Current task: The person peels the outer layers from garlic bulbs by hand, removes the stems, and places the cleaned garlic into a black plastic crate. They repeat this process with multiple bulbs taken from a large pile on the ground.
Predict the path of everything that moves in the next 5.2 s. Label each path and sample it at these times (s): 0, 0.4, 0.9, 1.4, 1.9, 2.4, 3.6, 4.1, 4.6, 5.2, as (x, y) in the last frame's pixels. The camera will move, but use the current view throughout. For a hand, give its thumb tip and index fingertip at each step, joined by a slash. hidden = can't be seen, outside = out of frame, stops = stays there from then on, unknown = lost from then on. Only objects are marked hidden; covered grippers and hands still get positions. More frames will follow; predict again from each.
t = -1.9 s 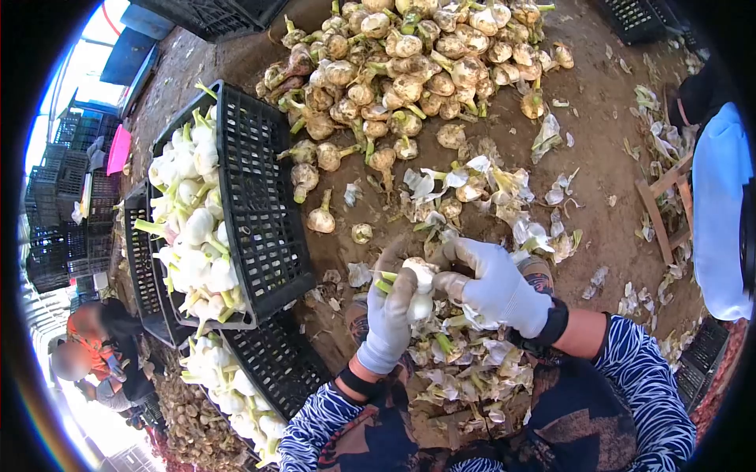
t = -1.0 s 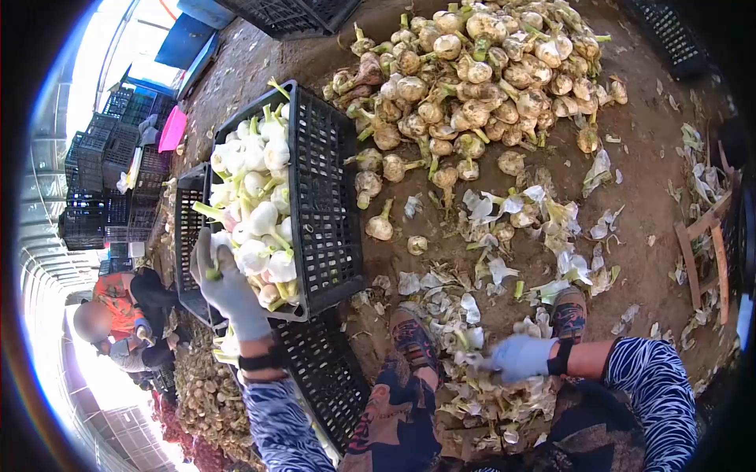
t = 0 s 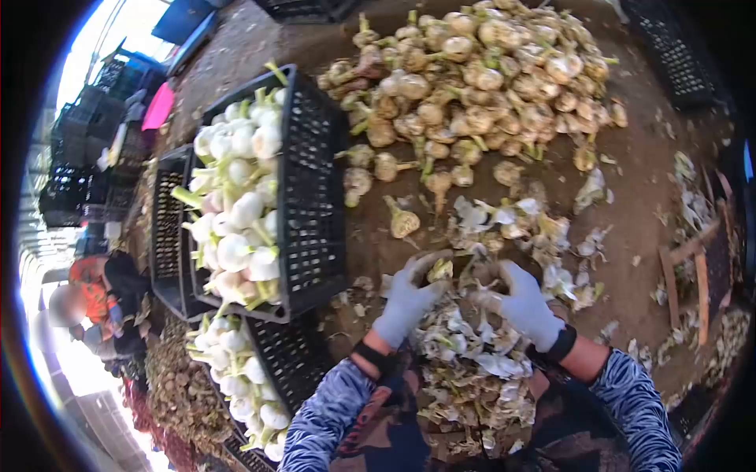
small garlic bulb: (439, 271) (468, 295) (466, 317) (468, 310) (459, 285) (450, 323) (449, 303) (444, 314) (450, 316) hidden
large garlic bulb with thick stem: (517, 229) (517, 229) (517, 229) (517, 229) (517, 229) (517, 229) (517, 229) (517, 229) (501, 256) (473, 297)
left hand: (448, 284)/(446, 256) (476, 309)/(466, 279) (485, 336)/(460, 294) (478, 321)/(462, 291) (445, 295)/(445, 260) (444, 284)/(471, 299) (434, 284)/(459, 271) (443, 296)/(456, 265) (460, 288)/(463, 273) (482, 312)/(459, 274)
right hand: (474, 300)/(483, 280) (481, 294)/(479, 284) (485, 319)/(483, 309) (489, 299)/(486, 294) (480, 303)/(483, 292) (494, 302)/(479, 298) (524, 252)/(527, 242) (468, 320)/(471, 312) (505, 230)/(516, 213) (492, 302)/(486, 283)

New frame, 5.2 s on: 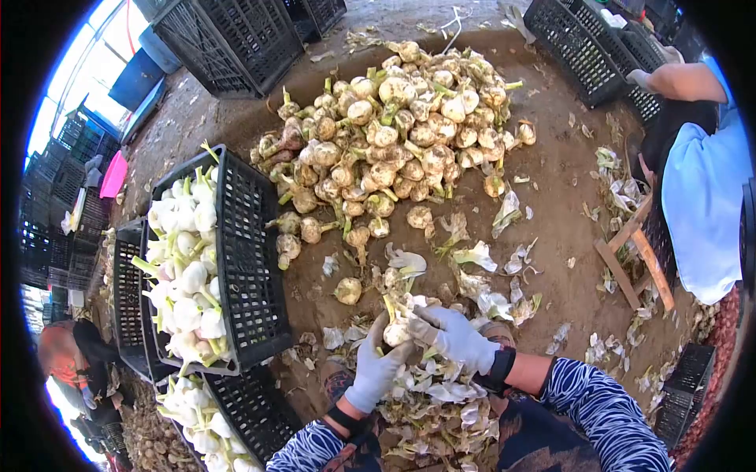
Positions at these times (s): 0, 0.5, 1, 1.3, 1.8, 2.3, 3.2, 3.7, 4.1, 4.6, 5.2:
large garlic bulb with thick stem: (398, 332) (376, 329) (389, 345) (390, 339) (388, 346) (377, 324) (397, 341) (412, 350) (398, 340) (397, 343) (163, 201)
left hand: (408, 343)/(384, 314) (389, 341)/(371, 306) (408, 358)/(387, 312) (407, 355)/(387, 308) (400, 357)/(393, 310) (372, 329)/(385, 303) (389, 342)/(411, 327) (422, 367)/(410, 342) (412, 362)/(408, 349) (398, 360)/(391, 334) (182, 207)/(149, 188)
right hand: (411, 331)/(409, 317) (471, 298)/(488, 267) (391, 325)/(393, 325) (403, 326)/(395, 320) (407, 326)/(400, 329) (406, 322)/(411, 314) (431, 290)/(422, 297) (437, 327)/(430, 287) (408, 346)/(407, 333) (454, 298)/(456, 252) (435, 307)/(430, 306)

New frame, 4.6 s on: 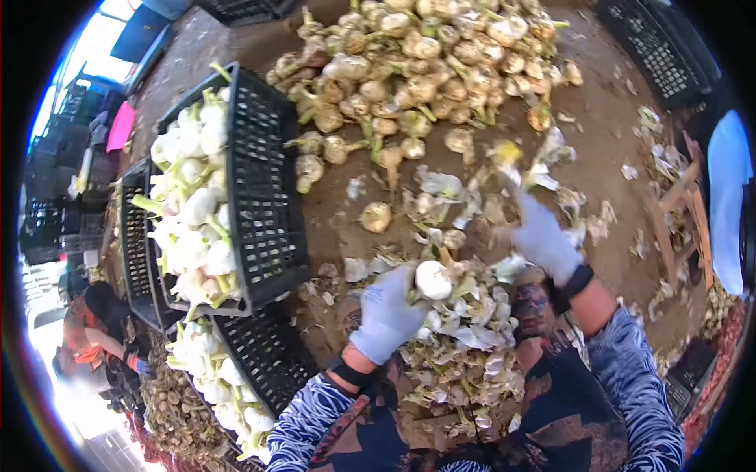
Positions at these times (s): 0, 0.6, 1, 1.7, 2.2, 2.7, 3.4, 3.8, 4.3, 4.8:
large garlic bulb with thick stem: (433, 280) (165, 126) hidden hidden hidden hidden hidden hidden hidden hidden
garlic bulb with green stem: (454, 240) (454, 240) (454, 240) (443, 248) (442, 242) (418, 244) (415, 245) (413, 231) (426, 245) (440, 250)
left hand: (432, 300)/(427, 268) (186, 128)/(149, 116) (315, 199)/(311, 167) (444, 241)/(444, 236) (457, 256)/(433, 227) (435, 257)/(398, 222) (399, 236)/(432, 236) (421, 239)/(399, 215) (407, 249)/(426, 222) (426, 245)/(435, 231)
right hand: (499, 233)/(505, 182) (478, 242)/(472, 240) (491, 241)/(491, 234) (466, 254)/(469, 232) (455, 227)/(457, 230) (444, 231)/(443, 223) (441, 238)/(441, 235) (441, 240)/(431, 240) (489, 207)/(490, 194) (456, 256)/(457, 233)

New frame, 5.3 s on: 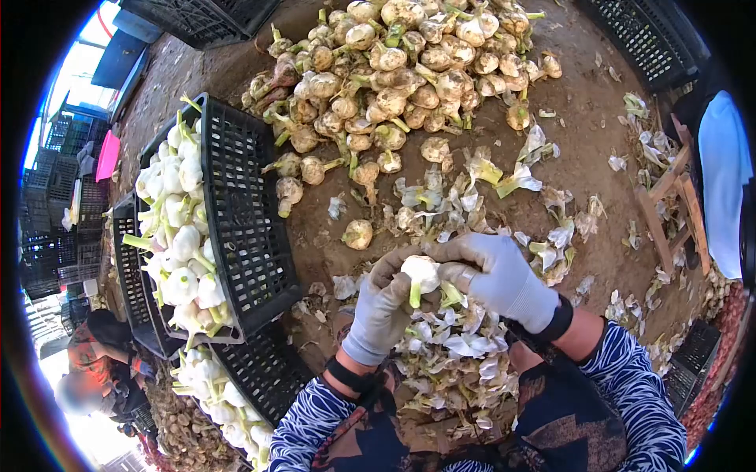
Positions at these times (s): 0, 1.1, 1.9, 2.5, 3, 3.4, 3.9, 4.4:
garlic bulb with green stem: (421, 274) (419, 284) (399, 288) (402, 298) (404, 309) (403, 309) (402, 323) (399, 321)
garlic bulb with loose skin: (408, 219) (408, 219) (397, 220) (418, 281) (403, 271) (402, 274) (419, 295) (421, 297)
left hand: (402, 279)/(416, 253) (437, 291)/(415, 252) (414, 290)/(406, 267) (434, 297)/(408, 267) (380, 273)/(406, 261) (391, 272)/(394, 254) (398, 295)/(425, 282) (409, 291)/(426, 285)
right hand: (444, 275)/(437, 253) (441, 284)/(435, 275) (415, 232)/(397, 211) (415, 267)/(417, 261) (424, 273)/(420, 260) (425, 291)/(413, 278) (482, 244)/(479, 213) (436, 285)/(433, 283)

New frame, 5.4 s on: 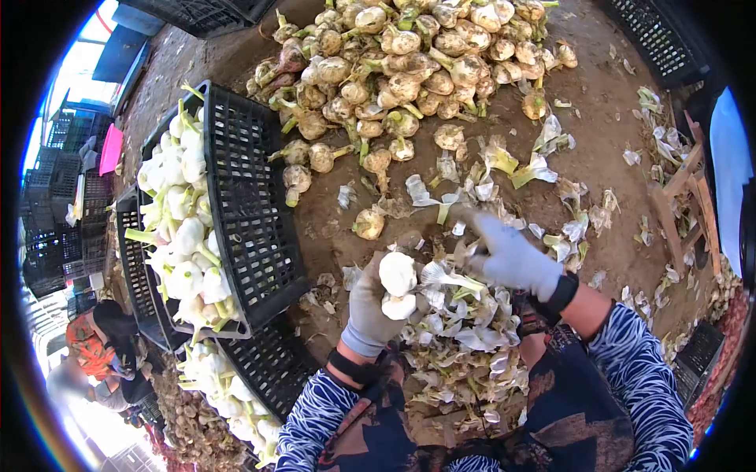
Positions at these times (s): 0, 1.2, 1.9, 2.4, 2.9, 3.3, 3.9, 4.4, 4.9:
round garlic bulb: (449, 137) (426, 268) (427, 294) (405, 273) (408, 266) (409, 256) (423, 272) (409, 263) (417, 266)
left hand: (373, 258)/(412, 245) (377, 294)/(340, 227) (430, 292)/(418, 252) (378, 262)/(400, 240) (372, 250)/(406, 235) (381, 264)/(406, 239) (405, 275)/(418, 248) (399, 271)/(405, 246) (399, 269)/(412, 242)
right hand: (470, 251)/(459, 216) (444, 237)/(439, 248) (446, 273)/(441, 280) (446, 280)/(437, 275) (441, 263)/(443, 247) (444, 252)/(438, 263) (434, 278)/(439, 254) (442, 276)/(431, 248) (438, 248)/(433, 246)

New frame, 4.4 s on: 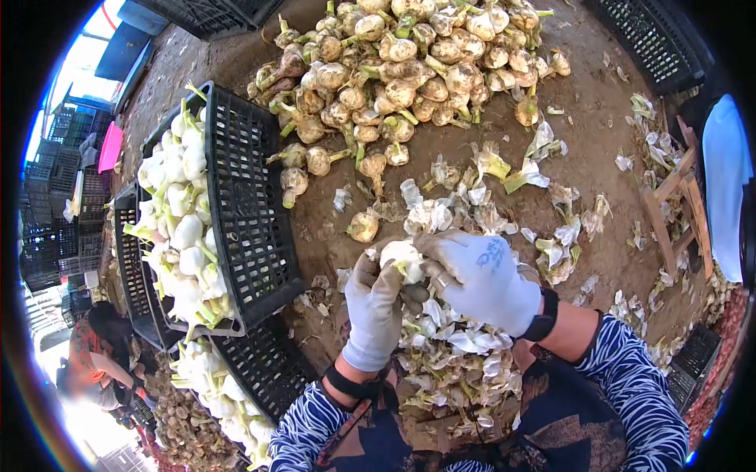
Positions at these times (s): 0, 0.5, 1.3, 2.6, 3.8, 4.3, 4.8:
round garlic bulb: (402, 260) (410, 264) (416, 286) (376, 275) (366, 287) (386, 308) (411, 333)
brown garlic bulb with long stem: (372, 164) (372, 164) (372, 164) (372, 164) (366, 165) (393, 261) (414, 287)
left hand: (391, 267)/(398, 245) (392, 267)/(405, 242) (406, 285)/(408, 251) (359, 254)/(376, 237) (366, 271)/(361, 253) (410, 281)/(379, 241) (418, 301)/(410, 266)
right hand: (433, 274)/(423, 246) (430, 247)/(426, 246) (450, 233)/(442, 239) (433, 229)/(439, 218) (381, 183)/(368, 172) (397, 246)/(398, 240) (443, 279)/(426, 273)

